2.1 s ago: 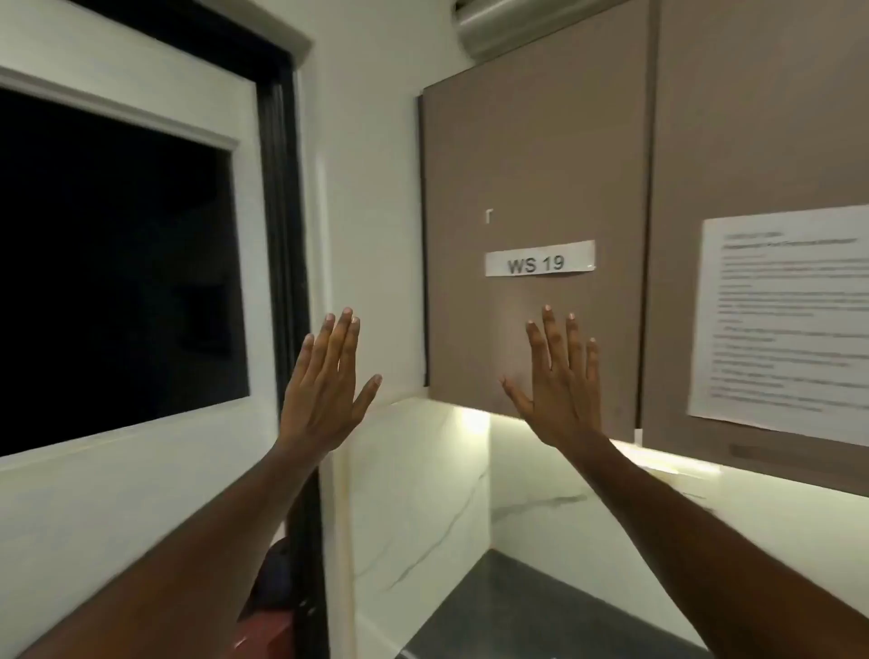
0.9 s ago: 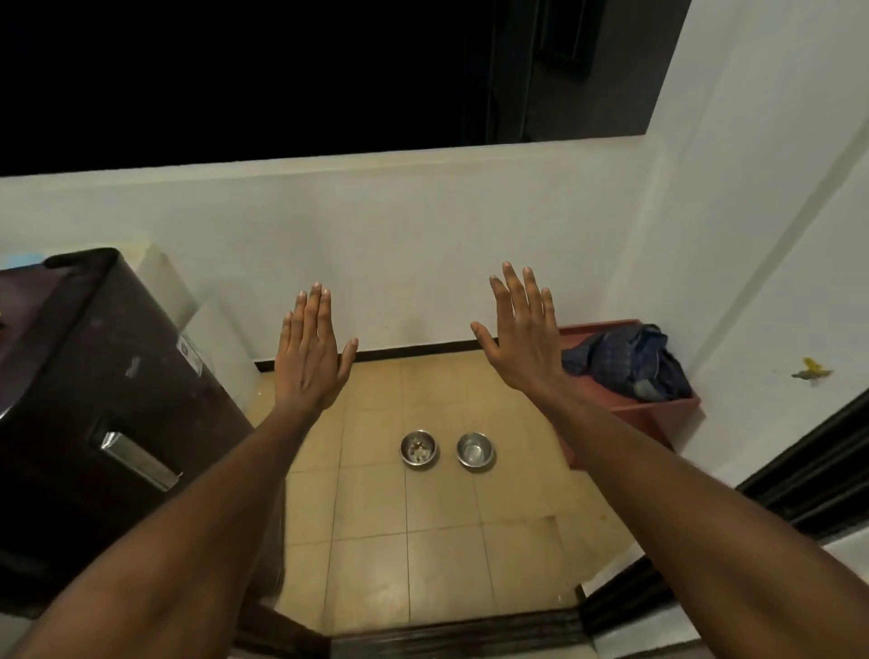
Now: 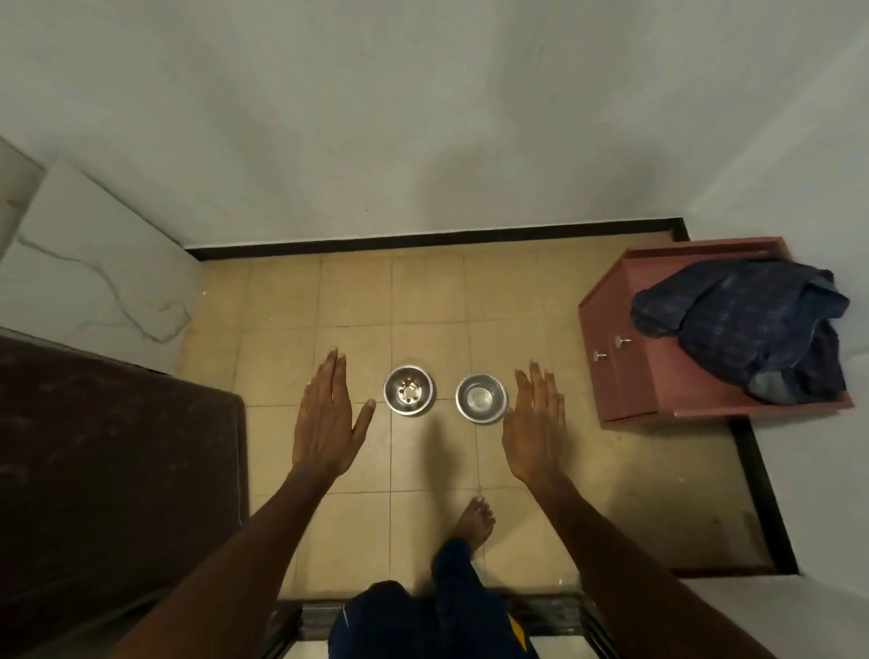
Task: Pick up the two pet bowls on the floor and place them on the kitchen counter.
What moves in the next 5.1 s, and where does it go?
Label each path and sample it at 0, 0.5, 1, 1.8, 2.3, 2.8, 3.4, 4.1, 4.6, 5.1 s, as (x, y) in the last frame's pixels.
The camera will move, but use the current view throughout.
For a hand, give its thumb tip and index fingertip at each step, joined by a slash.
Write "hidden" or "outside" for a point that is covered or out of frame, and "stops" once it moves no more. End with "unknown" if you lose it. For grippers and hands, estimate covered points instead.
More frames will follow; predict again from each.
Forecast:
steel pet bowl with kibble: (409, 390) (409, 390) (403, 395) (415, 191) outside outside hidden hidden hidden hidden
steel pet water bowl: (481, 398) (481, 398) (480, 395) (526, 205) outside hidden hidden hidden hidden hidden
left hand: (374, 400)/(340, 361) (413, 383)/(396, 388) (391, 418)/(395, 419) (389, 192)/(400, 206) outside outside unknown
right hand: (514, 422)/(520, 377) (498, 411)/(513, 395) (496, 405)/(494, 419) (561, 215)/(545, 219) outside unknown

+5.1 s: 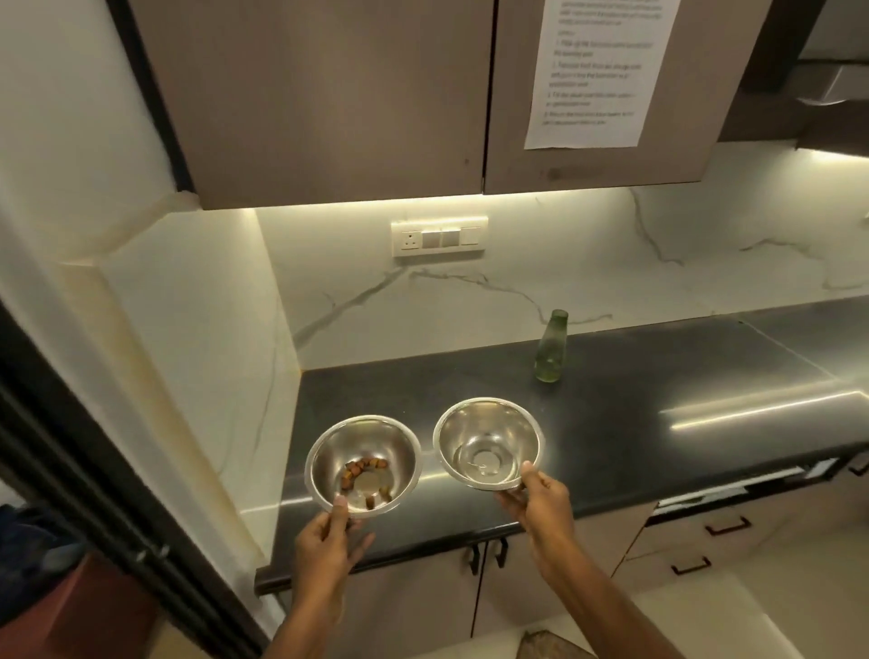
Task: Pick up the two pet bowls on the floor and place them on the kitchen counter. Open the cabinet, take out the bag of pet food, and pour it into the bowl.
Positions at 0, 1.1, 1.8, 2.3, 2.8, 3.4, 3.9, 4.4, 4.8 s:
steel pet bowl with kibble: (363, 465) (420, 409) (413, 409) stops
steel pet water bowl: (487, 443) (505, 391) (516, 381) stops
brown cabinet door with instruction sheet: (625, 75) (625, 75) (625, 75) outside outside outside outside outside outside
left hand: (343, 503)/(360, 514) (425, 430)/(425, 438) (449, 334)/(462, 350) (460, 176)/(484, 184) (553, 139)/(562, 179) outside outside outside (561, 49)/(524, 63)
right hand: (524, 467)/(504, 473) (518, 414)/(506, 423) (561, 273)/(545, 296) (550, 134)/(562, 115) (603, 144)/(648, 85) outside outside outside (628, 82)/(632, 81)

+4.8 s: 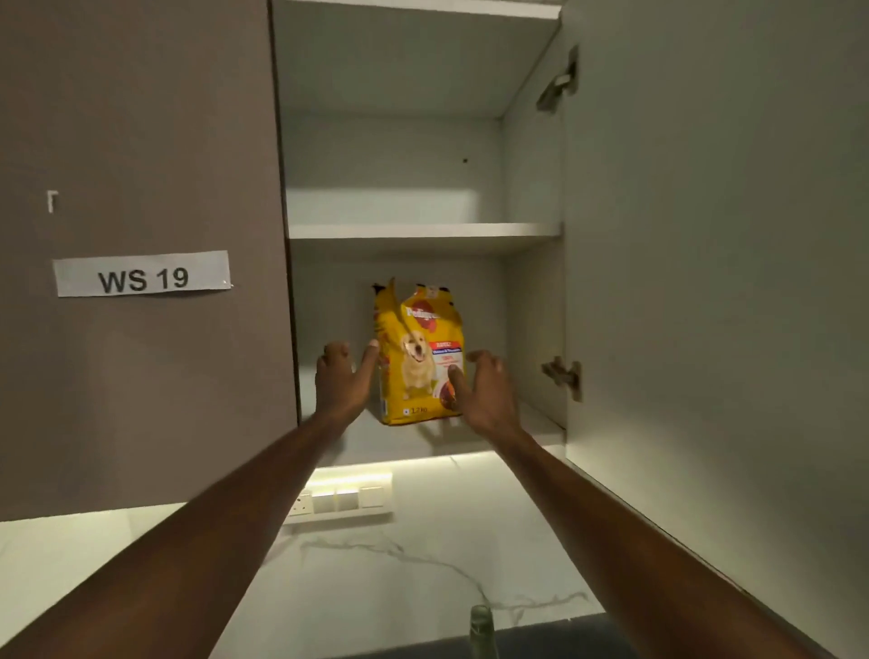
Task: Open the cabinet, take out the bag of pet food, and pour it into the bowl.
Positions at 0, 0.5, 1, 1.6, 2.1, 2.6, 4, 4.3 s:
yellow Pedigree pet food bag: (420, 356) (420, 347) (383, 401) outside outside outside outside outside
left hand: (375, 348)/(352, 356) (402, 334)/(391, 352) (379, 356)/(379, 368) outside outside outside outside outside
right hand: (451, 373)/(467, 367) (453, 320)/(443, 348) (462, 335)/(454, 353) outside outside outside outside outside

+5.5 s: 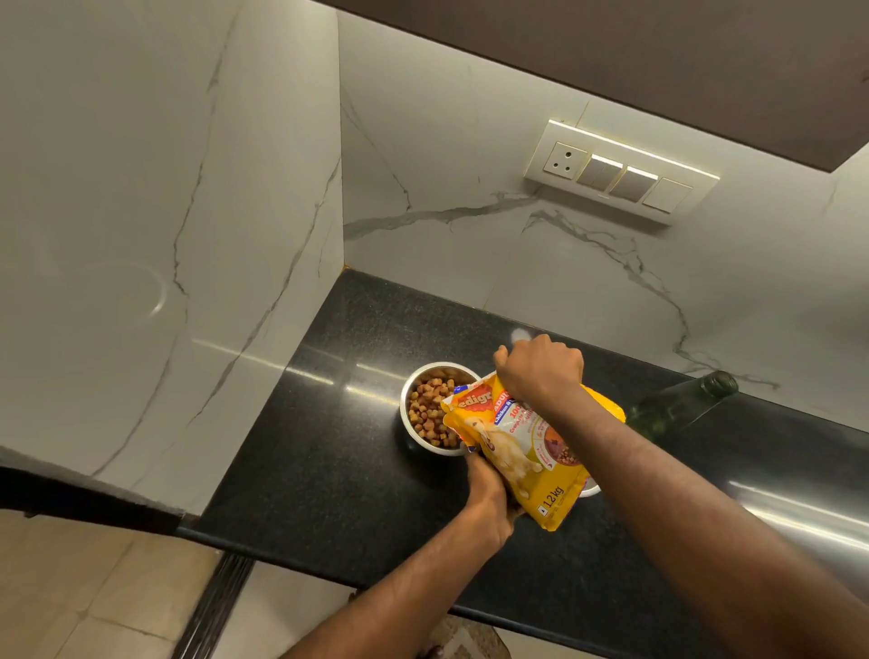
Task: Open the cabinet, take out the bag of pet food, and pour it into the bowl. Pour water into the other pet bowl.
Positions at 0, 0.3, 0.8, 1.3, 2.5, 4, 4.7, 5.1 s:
yellow Pedigree pet food bag: (530, 442) (521, 460) (492, 482) (456, 477) (447, 444) (556, 328) stops
left hand: (473, 434)/(512, 439) (467, 442)/(511, 451) (455, 448)/(482, 457) (464, 476)/(460, 474) (566, 442)/(526, 421) (721, 410)/(722, 387) unknown
right hand: (506, 347)/(526, 367) (524, 363)/(539, 395) (582, 435)/(559, 441) (573, 496)/(590, 462) (584, 448)/(597, 447) (773, 468)/(788, 435) unknown

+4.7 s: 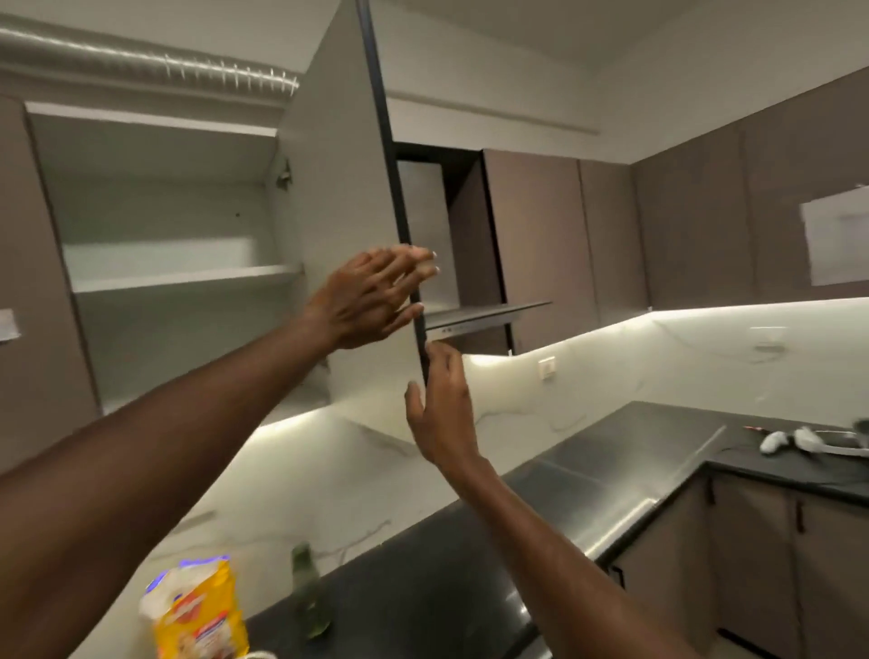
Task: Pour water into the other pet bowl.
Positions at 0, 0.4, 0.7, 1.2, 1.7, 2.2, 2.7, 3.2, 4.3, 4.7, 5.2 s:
brown cabinet door with instruction sheet: (353, 217) (315, 230) (217, 270) (218, 301) (220, 372) (185, 455) stops
green bottle: (311, 592) (311, 592) (311, 592) (311, 592) (311, 592) (311, 592) (290, 601) (299, 611) (297, 597) (284, 591) (272, 598)
left hand: (421, 303)/(425, 266) (389, 330)/(358, 326) (196, 358)/(201, 342) (121, 386)/(119, 350) (108, 432)/(97, 401) outside outside outside outside outside outside
right hand: (412, 380)/(427, 343) (355, 416)/(372, 399) (170, 476)/(187, 412) (122, 468)/(121, 427) (146, 470)/(135, 447) (280, 574)/(310, 536) (279, 606)/(276, 589) (290, 627)/(273, 623) (288, 617)/(269, 618) (274, 615)/(261, 615) (263, 624)/(250, 624)

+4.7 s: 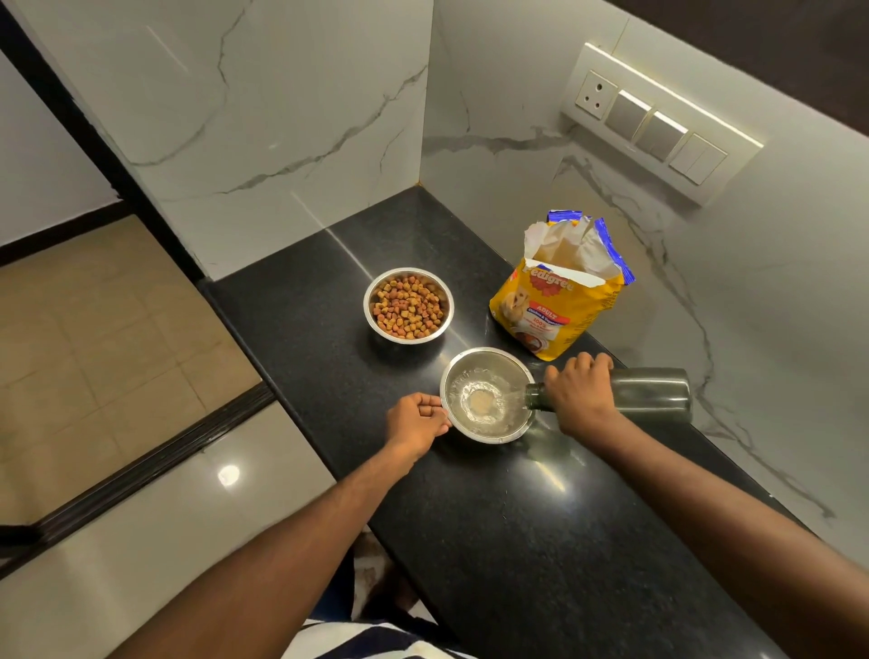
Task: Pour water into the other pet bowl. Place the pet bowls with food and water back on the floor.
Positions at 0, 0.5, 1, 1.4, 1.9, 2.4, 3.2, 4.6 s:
steel pet bowl with kibble: (409, 306) (409, 306) (409, 306) (408, 304) (403, 304) (271, 319) outside (64, 316)
steel pet water bowl: (487, 395) (487, 395) (487, 395) (487, 395) (488, 394) (440, 386) (93, 327) (141, 300)
green bottle: (611, 394) (594, 385) (598, 375) (603, 373) (591, 372) (591, 372) hidden hidden
left hand: (443, 415)/(440, 404) (442, 412)/(438, 402) (393, 356)/(394, 358) (378, 326)/(379, 336) (375, 314)/(380, 317) (236, 344)/(243, 344) outside (60, 333)/(69, 337)
right hand: (570, 402)/(568, 381) (555, 394)/(552, 373) (581, 360)/(620, 362) (578, 360)/(640, 369) (512, 419)/(495, 440) (453, 402)/(448, 424) (121, 334)/(109, 350) (151, 305)/(150, 307)

